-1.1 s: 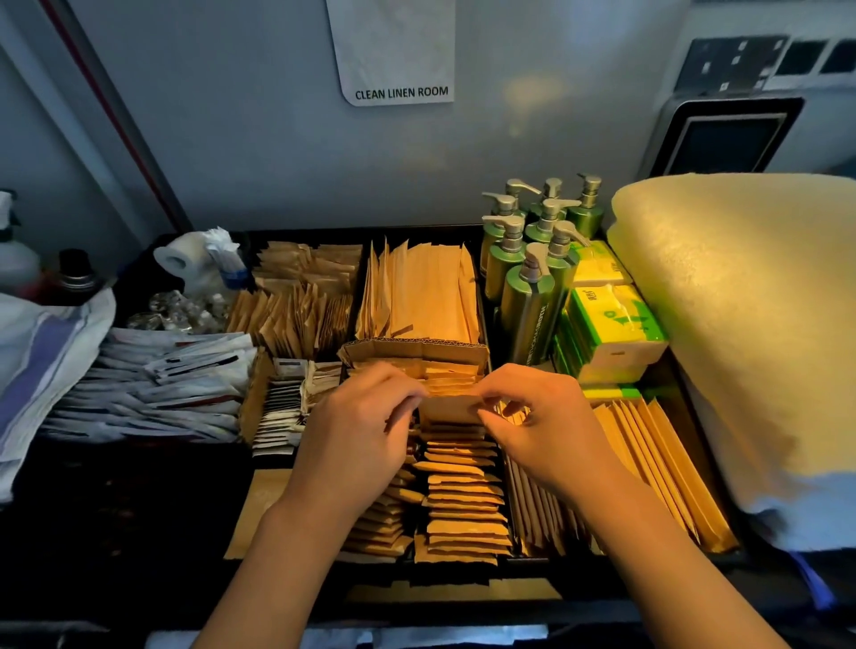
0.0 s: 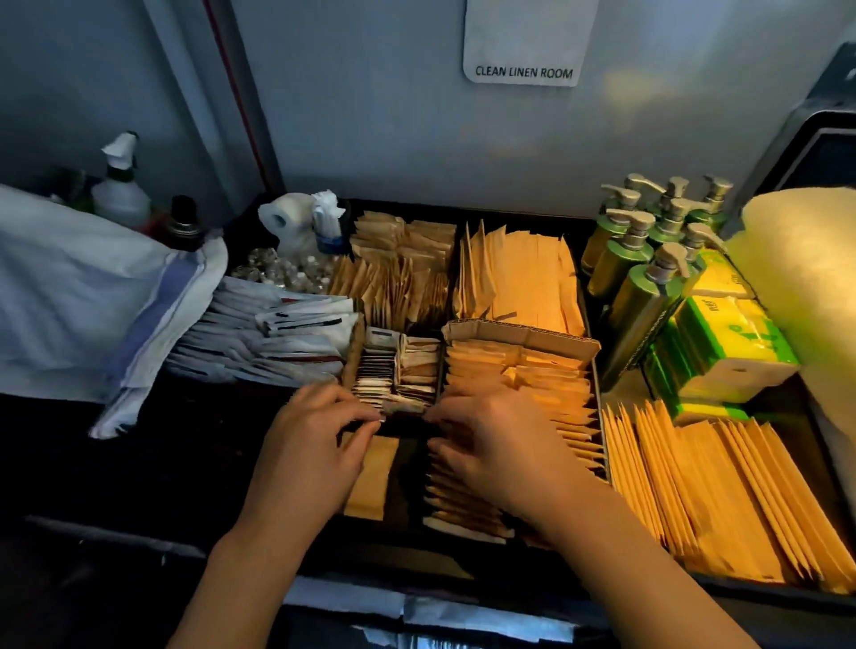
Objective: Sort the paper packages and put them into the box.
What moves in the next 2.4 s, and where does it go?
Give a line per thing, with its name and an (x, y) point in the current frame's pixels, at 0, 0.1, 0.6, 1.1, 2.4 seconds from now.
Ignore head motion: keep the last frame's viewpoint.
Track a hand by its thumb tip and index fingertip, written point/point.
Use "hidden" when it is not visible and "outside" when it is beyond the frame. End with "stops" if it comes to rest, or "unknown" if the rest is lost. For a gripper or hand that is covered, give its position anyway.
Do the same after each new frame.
small brown paper packet: (370, 476) (370, 476) (338, 474) (334, 459) (471, 396)
left hand: (373, 430)/(381, 416) (351, 440)/(357, 427) (314, 465)/(319, 448) (321, 483)/(322, 461) (444, 395)/(453, 385)
right hand: (428, 439)/(417, 412) (389, 451)/(380, 421) (343, 490)/(347, 460) (336, 484)/(345, 467) (501, 403)/(486, 393)

